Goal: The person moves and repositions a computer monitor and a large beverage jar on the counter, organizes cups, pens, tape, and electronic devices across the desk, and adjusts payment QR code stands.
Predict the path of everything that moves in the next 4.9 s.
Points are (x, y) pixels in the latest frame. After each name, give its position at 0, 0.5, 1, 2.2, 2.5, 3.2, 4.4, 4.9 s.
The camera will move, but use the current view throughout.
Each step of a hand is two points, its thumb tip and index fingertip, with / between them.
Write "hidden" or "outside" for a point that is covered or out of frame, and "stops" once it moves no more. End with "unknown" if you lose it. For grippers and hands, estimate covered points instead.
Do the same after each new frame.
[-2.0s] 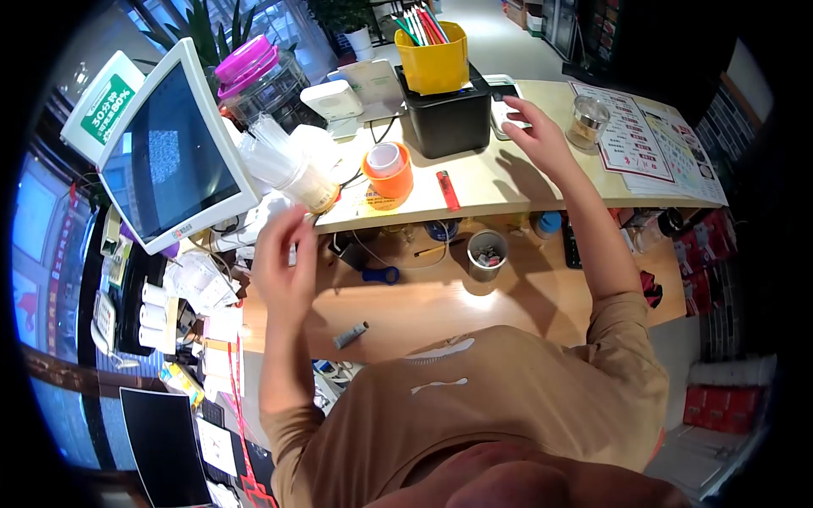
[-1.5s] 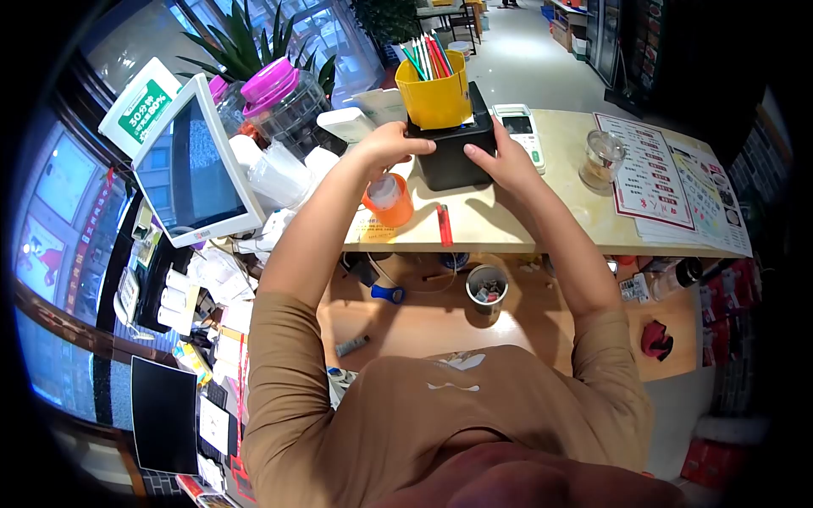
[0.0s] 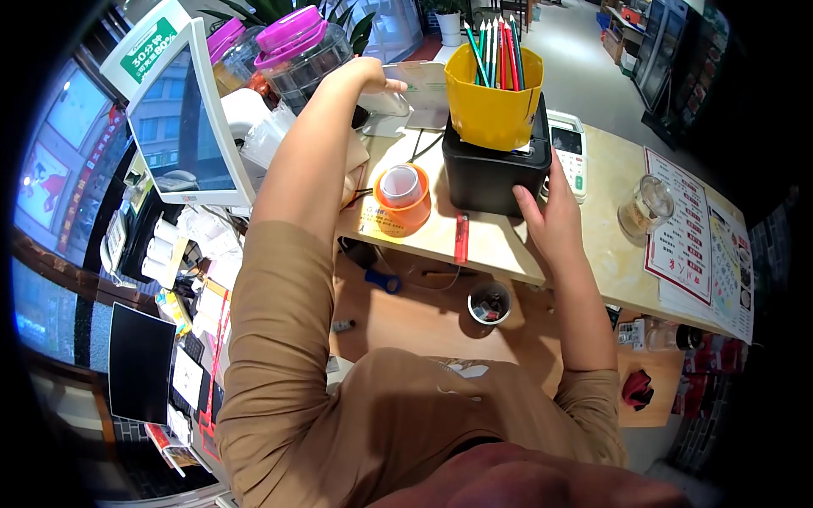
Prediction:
white QR payment speaker stand: (384, 104) (383, 109) (388, 118) (359, 106) (356, 99) (339, 36) outside (269, 1)
left hand: (404, 97)/(372, 69) (393, 96)/(368, 85) (395, 110)/(377, 95) (382, 136)/(383, 109) (379, 129)/(381, 102) (366, 58)/(362, 32) outside outside

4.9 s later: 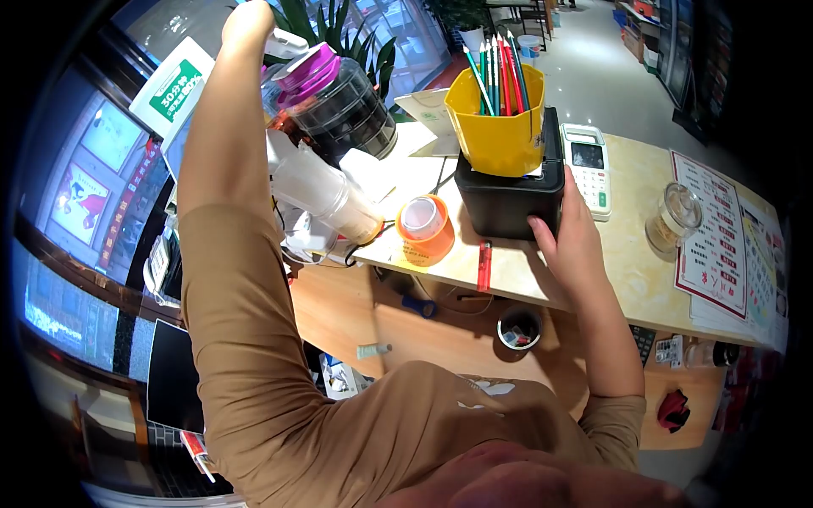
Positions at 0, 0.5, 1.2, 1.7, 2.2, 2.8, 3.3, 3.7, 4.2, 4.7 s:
flat QR code sign stand: (427, 118) (427, 118) (438, 121) (409, 133) (408, 134) (391, 124) stops
orange tape roll with small cups: (424, 229) (424, 229) (424, 229) (424, 229) (424, 229) (429, 226) (383, 313) (416, 352) (402, 350) (392, 348)
white payment scanner box: (366, 173) (366, 173) (366, 173) (366, 173) (366, 173) (366, 173) (366, 173) (366, 173) (367, 155) (384, 147)
left hand: (264, 43)/(264, 32) (267, 49)/(269, 40) (426, 107)/(435, 98) (384, 112)/(392, 106) (374, 95)/(391, 82) (433, 244)/(444, 184) (368, 329)/(382, 292) (411, 362)/(421, 339) (400, 360)/(410, 335) (328, 259)/(312, 235)

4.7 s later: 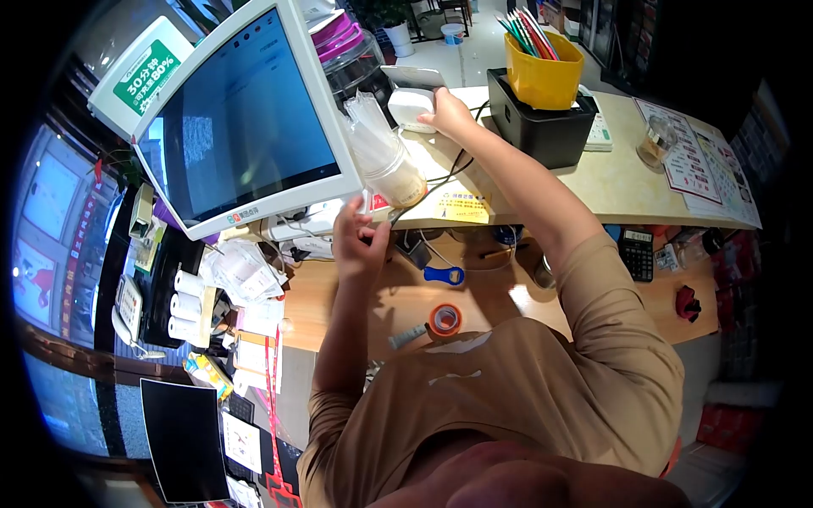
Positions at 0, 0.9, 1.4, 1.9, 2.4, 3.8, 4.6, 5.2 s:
flat QR code sign stand: (414, 77) (414, 77) (418, 77) (421, 74) (421, 73) (430, 65) stops
white payment scanner box: (412, 108) (419, 106) (419, 106) (419, 106) (419, 106) (423, 95) stops
clear plastic cup of straws: (385, 159) (391, 156) (381, 149) (377, 145) (377, 146) (377, 146) (379, 146) (378, 122)
left hand: (383, 224)/(362, 198) (406, 180)/(360, 151) (396, 176)/(363, 148) (395, 172)/(361, 141) (393, 172)/(361, 145) (395, 172)/(361, 142) (392, 179)/(355, 148) (398, 148)/(366, 126)
right hand: (419, 120)/(437, 103) (436, 89)/(447, 62) (443, 78)/(435, 68) (446, 75)/(442, 68) (451, 79)/(467, 67) (429, 103)/(452, 83) (404, 147)/(401, 145) (397, 115)/(400, 115)

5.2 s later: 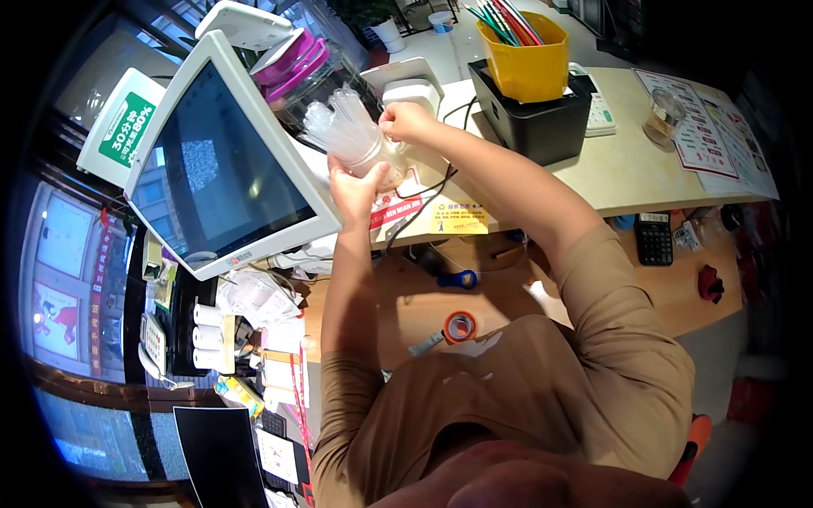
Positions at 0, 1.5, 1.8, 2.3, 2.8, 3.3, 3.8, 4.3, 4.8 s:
black receipt printer: (533, 123) (512, 135) (491, 147) (473, 159) (466, 161) (470, 165) (474, 157) (479, 159) (468, 163)
yellow pencil holder with pencils: (523, 60) (492, 68) (464, 82) (443, 92) (436, 96) (452, 90) (463, 82) (467, 84) (451, 93)
black printer cable: (445, 178) (444, 146) (423, 150) (405, 167) (409, 171) (399, 217) stops
left hand: (385, 164)/(350, 145) (427, 171)/(426, 152) (432, 165)/(411, 148) (421, 175)/(402, 143) (436, 170)/(407, 135) (402, 153)/(396, 129) (404, 111)/(419, 112) (404, 98)/(426, 106) (392, 106)/(426, 101)
right hand: (381, 127)/(385, 126) (544, 95)/(535, 79) (521, 108)/(514, 88) (498, 121)/(498, 102) (496, 127)/(497, 102) (493, 127)/(487, 101) (496, 126)/(482, 115) (496, 126)/(486, 110) (487, 128)/(479, 106)

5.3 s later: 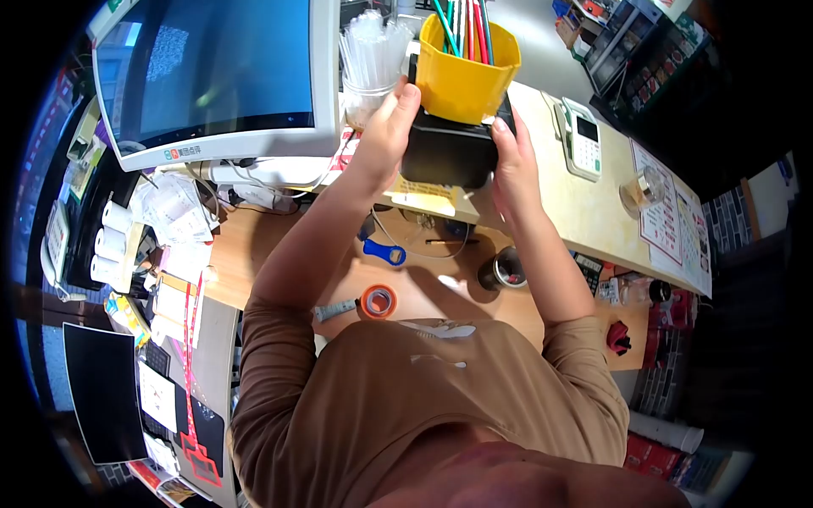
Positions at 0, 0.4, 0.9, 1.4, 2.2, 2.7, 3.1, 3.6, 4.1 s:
clear plastic cup of straws: (370, 76) (370, 76) (363, 65) (358, 58) (360, 64) (372, 78) stops
white card payment terminal: (582, 138) (582, 138) (575, 129) (553, 125) (508, 109) (515, 127) stops
red lighter: (510, 209) (510, 209) (510, 209) (510, 209) (510, 209) (501, 200) (519, 195) stops
left hand: (410, 84)/(426, 77) (412, 127)/(385, 88) (383, 100)/(339, 64) (383, 99)/(335, 74) (380, 106)/(334, 75) (368, 153)/(337, 105) (321, 258)/(301, 227) (405, 204)/(385, 153) (412, 164)/(391, 113)
right hand: (498, 120)/(498, 102) (506, 127)/(509, 109) (566, 139)/(609, 119) (550, 134)/(581, 111) (491, 122)/(525, 104) (515, 215)/(514, 204) (527, 211)/(530, 197) (533, 210)/(536, 196) (530, 212)/(537, 194)

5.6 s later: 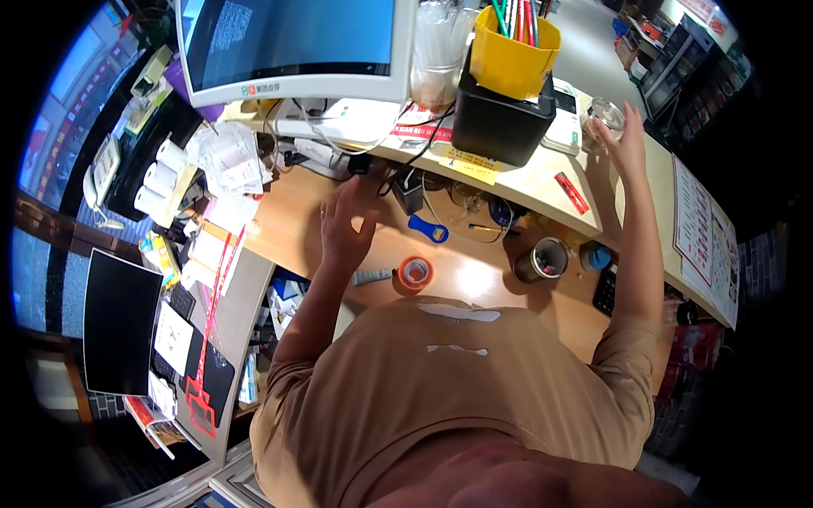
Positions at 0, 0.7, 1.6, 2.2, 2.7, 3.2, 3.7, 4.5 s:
clear plastic cup of straws: (438, 57) (438, 57) (442, 52) (440, 57) (416, 60) (416, 60) hidden hidden
left hand: (372, 214)/(356, 181) (389, 192)/(382, 163) (454, 83)/(419, 61) (446, 95)/(421, 72) (338, 143)/(327, 117) (271, 114)/(225, 85) (262, 116)/(215, 91) (196, 63)/(187, 40)
right hand: (598, 119)/(625, 103) (626, 169)/(634, 167) (618, 171)/(626, 165) (618, 174)/(625, 165) stops

